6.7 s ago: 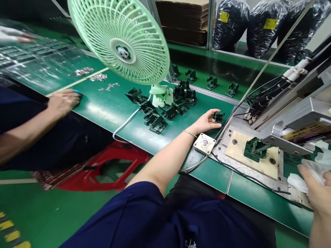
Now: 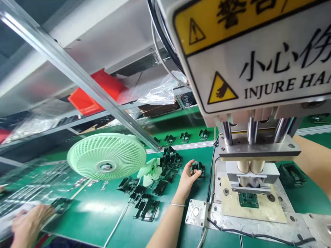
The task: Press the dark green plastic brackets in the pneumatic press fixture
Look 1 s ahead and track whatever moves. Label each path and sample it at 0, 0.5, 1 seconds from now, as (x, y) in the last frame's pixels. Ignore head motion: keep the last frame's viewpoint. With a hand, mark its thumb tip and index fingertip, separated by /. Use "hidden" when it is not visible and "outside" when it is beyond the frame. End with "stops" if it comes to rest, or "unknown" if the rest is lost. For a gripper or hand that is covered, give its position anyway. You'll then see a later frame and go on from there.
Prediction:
dark green plastic bracket: (198, 169) (202, 172) (204, 174)
left hand: (200, 171)/(195, 161) (204, 178)/(200, 161) (206, 185)/(203, 163)

